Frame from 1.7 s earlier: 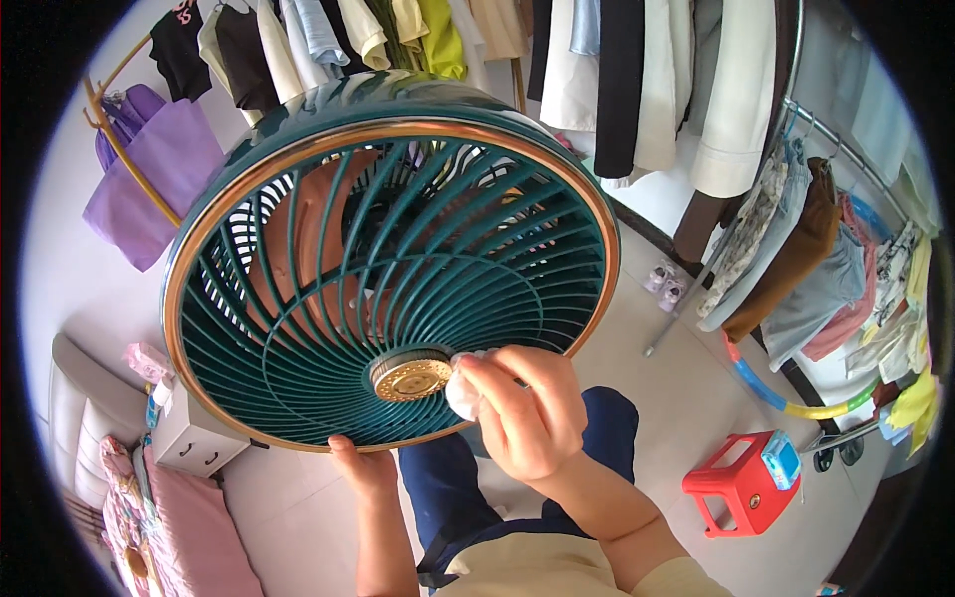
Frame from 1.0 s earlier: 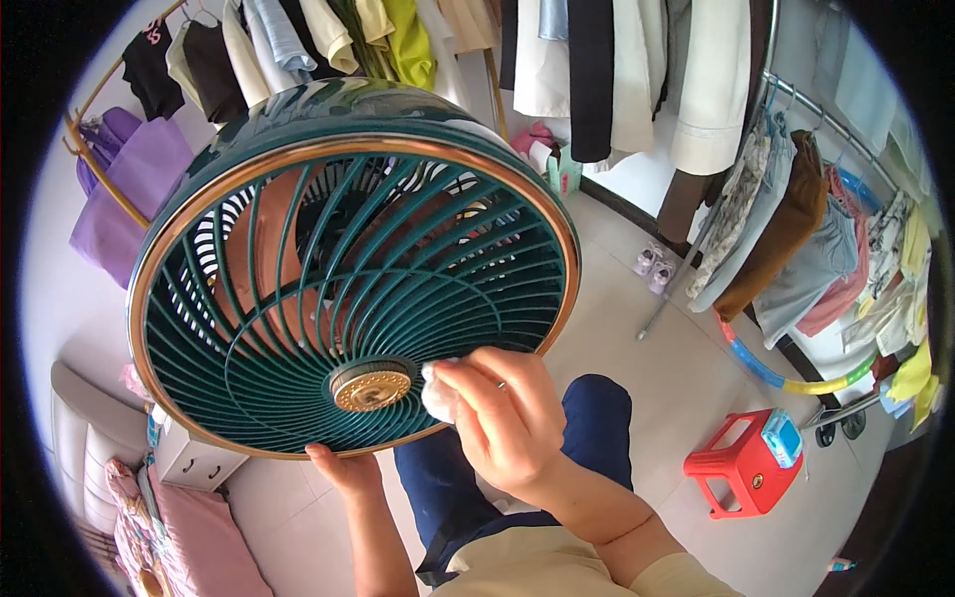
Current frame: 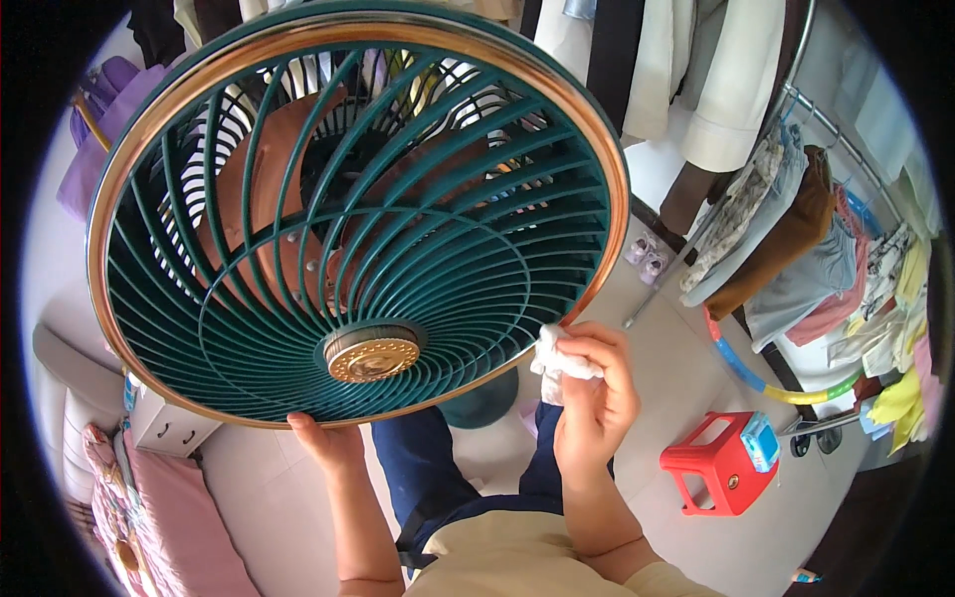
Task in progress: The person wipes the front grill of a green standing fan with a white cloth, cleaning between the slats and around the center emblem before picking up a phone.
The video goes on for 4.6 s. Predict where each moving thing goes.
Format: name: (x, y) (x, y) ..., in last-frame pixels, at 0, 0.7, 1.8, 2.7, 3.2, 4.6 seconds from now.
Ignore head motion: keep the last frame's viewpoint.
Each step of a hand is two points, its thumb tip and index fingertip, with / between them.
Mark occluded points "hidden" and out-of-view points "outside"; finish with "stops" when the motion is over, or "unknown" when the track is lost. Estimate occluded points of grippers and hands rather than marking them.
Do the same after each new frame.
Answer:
green standing fan: (358, 221) (375, 213) (391, 207) (395, 203) (394, 204) (345, 235)
white cloth: (558, 361) (538, 355) (553, 362) (544, 367) (552, 364) (533, 322)
left hand: (283, 418)/(292, 367) (302, 422)/(307, 370) (317, 419)/(317, 374) (319, 424)/(320, 373) (319, 420)/(314, 372) (276, 417)/(285, 368)
right hand: (560, 370)/(564, 348) (544, 353)/(546, 333) (550, 368)/(562, 343) (552, 353)/(554, 335) (566, 353)/(566, 341) (527, 335)/(529, 324)

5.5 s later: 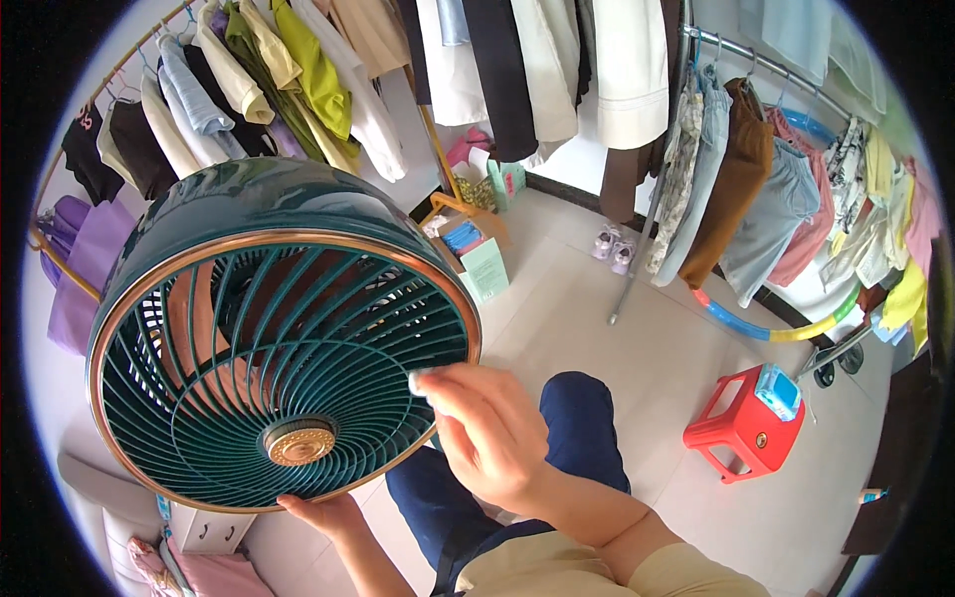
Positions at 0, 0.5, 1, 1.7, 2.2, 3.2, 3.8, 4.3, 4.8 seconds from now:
green standing fan: (284, 334) (291, 329) (299, 324) (312, 319) (309, 323) (294, 323) (298, 320) (301, 317) (296, 327)
white cloth: (419, 382) (498, 393) (519, 382) (446, 374) (446, 369) (482, 406) (476, 386) (474, 394) (461, 389)
left hand: (268, 494)/(271, 456) (274, 502)/(279, 456) (280, 499)/(280, 453) (296, 501)/(294, 454) (293, 503)/(289, 455) (280, 496)/(279, 451) unknown
right hand: (445, 387)/(431, 370) (508, 398)/(507, 378) (531, 386)/(523, 353) (446, 382)/(447, 362) (462, 372)/(453, 358) (502, 396)/(490, 383) (478, 382)/(481, 371) (468, 389)/(466, 369) (462, 391)/(461, 370)

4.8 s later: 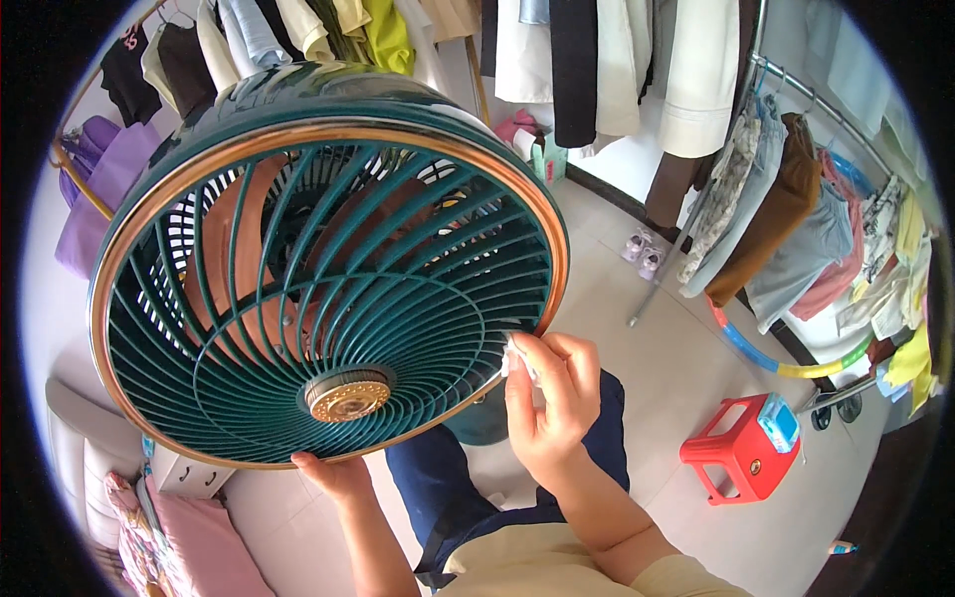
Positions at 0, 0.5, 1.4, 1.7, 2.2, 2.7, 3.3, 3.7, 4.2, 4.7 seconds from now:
green standing fan: (330, 272) (327, 273) (335, 263) (338, 260) (350, 257) (350, 258) (329, 263) (324, 266) (322, 266) (309, 274)
white cloth: (513, 357) (511, 357) (534, 371) (503, 354) (546, 372) (482, 366) (454, 385) (423, 368) (419, 370) (403, 376)
right hand: (513, 359)/(519, 336) (519, 358)/(521, 339) (546, 375)/(546, 353) (497, 359)/(504, 338) (555, 378)/(557, 360) (444, 421)/(453, 387) (434, 432)/(427, 409) (396, 430)/(387, 396) (389, 435)/(392, 399) (384, 441)/(374, 394)

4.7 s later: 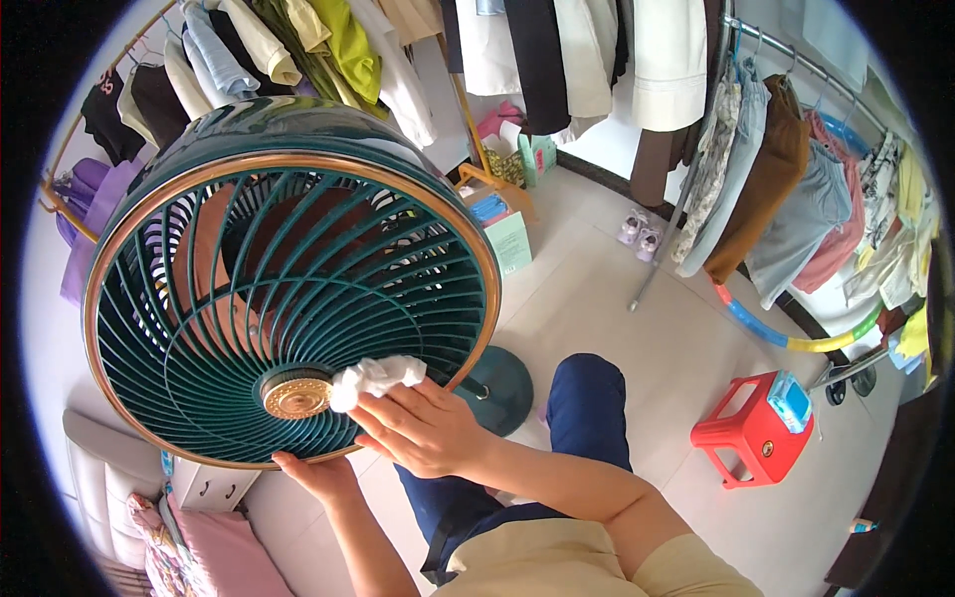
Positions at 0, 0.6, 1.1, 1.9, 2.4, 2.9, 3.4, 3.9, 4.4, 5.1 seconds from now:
green standing fan: (293, 287) (291, 277) (308, 270) (324, 257) (336, 254) (333, 255) (326, 261) (328, 256) (332, 255) (335, 262)
white cloth: (375, 379) (385, 403) (393, 413) (368, 395) (414, 414) (444, 371) (397, 369) (389, 368) (391, 369) (408, 369)
left hand: (265, 453)/(278, 409) (264, 449)/(272, 406) (276, 447)/(284, 408) (301, 459)/(304, 410) (305, 460)/(308, 410) (302, 459)/(308, 409) (300, 463)/(306, 409) (302, 461)/(304, 411) (307, 463)/(307, 416) (311, 458)/(313, 414)
right hand: (363, 442)/(345, 398) (383, 439)/(376, 430) (385, 431)/(378, 425) (371, 390)/(367, 374) (410, 423)/(395, 428) (431, 386)/(427, 381) (406, 376)/(389, 379) (395, 382)/(382, 369) (404, 371)/(385, 369) (423, 366)/(410, 365)

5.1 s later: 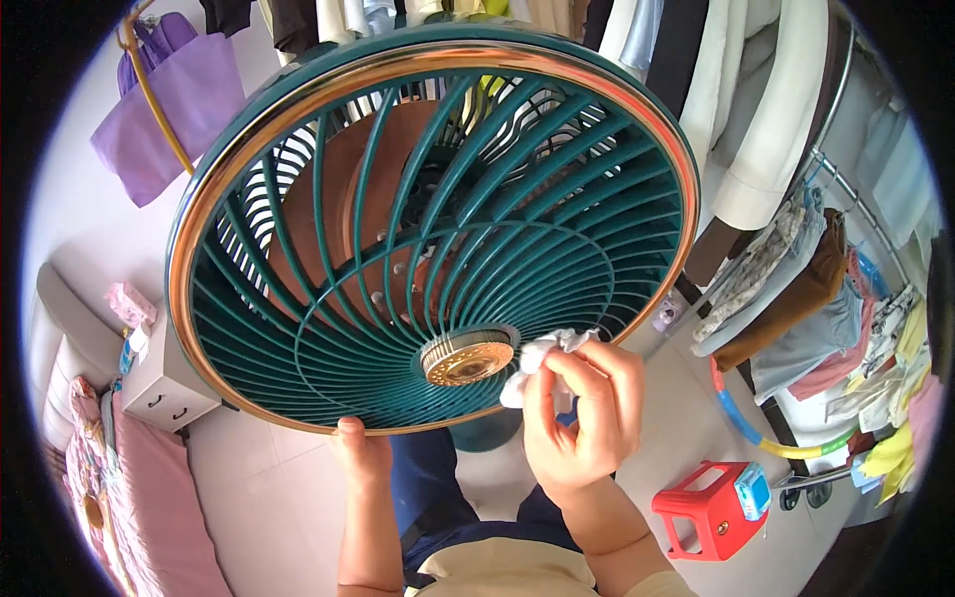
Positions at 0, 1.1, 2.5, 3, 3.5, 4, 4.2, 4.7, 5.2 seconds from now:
white cloth: (540, 358) (564, 337) (585, 312) (620, 323) (616, 319) (540, 334) (579, 340) (544, 342) (547, 347)
right hand: (546, 360)/(555, 355) (543, 356)/(552, 334) (561, 349)/(561, 335) (569, 368)/(593, 323) (559, 376)/(574, 331) (488, 385)/(497, 356) (529, 378)/(556, 345) (497, 391)/(501, 355) (484, 402)/(494, 359)

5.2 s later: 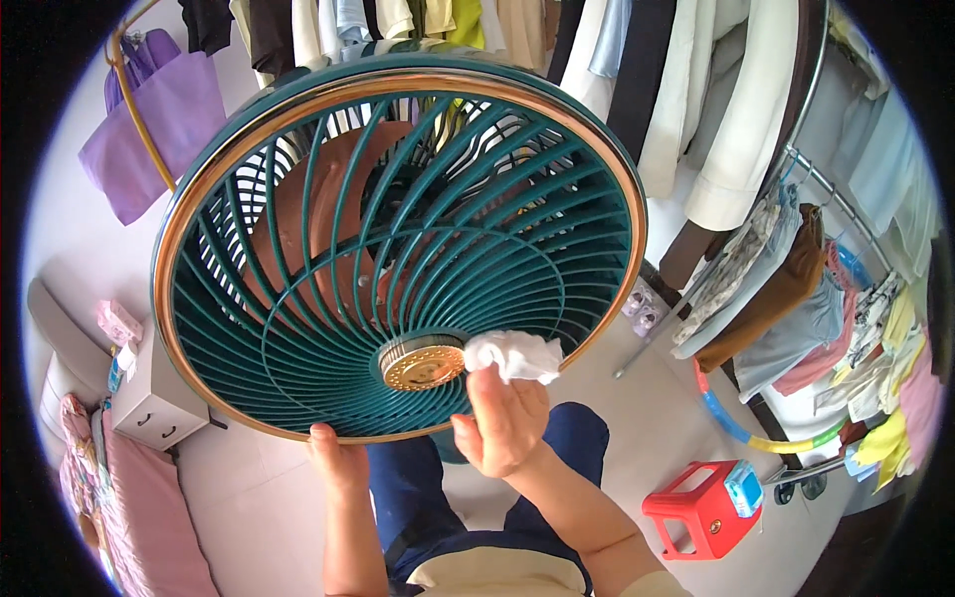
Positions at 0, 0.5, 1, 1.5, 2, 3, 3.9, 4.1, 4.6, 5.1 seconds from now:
green standing fan: (400, 246) (380, 247) (356, 253) (353, 251) (361, 248) (400, 232) (412, 236) (414, 239) stops
white cloth: (513, 355) (526, 368) (511, 375) (491, 374) (557, 395) (516, 385) (502, 365) (514, 383) (535, 348) (553, 349)
left hand: (309, 430)/(311, 381) (292, 422)/(301, 378) (269, 410)/(280, 374) (265, 409)/(280, 373) (269, 417)/(278, 376) (301, 429)/(311, 378) (321, 430)/(317, 384) unknown
right hand: (455, 410)/(461, 368) (475, 398)/(483, 369) (470, 404)/(479, 376) (457, 400)/(463, 383) (589, 420)/(586, 370) (515, 388)/(525, 375) (495, 379)/(505, 370) (506, 393)/(520, 387) (503, 375)/(515, 355) (545, 362)/(544, 349)

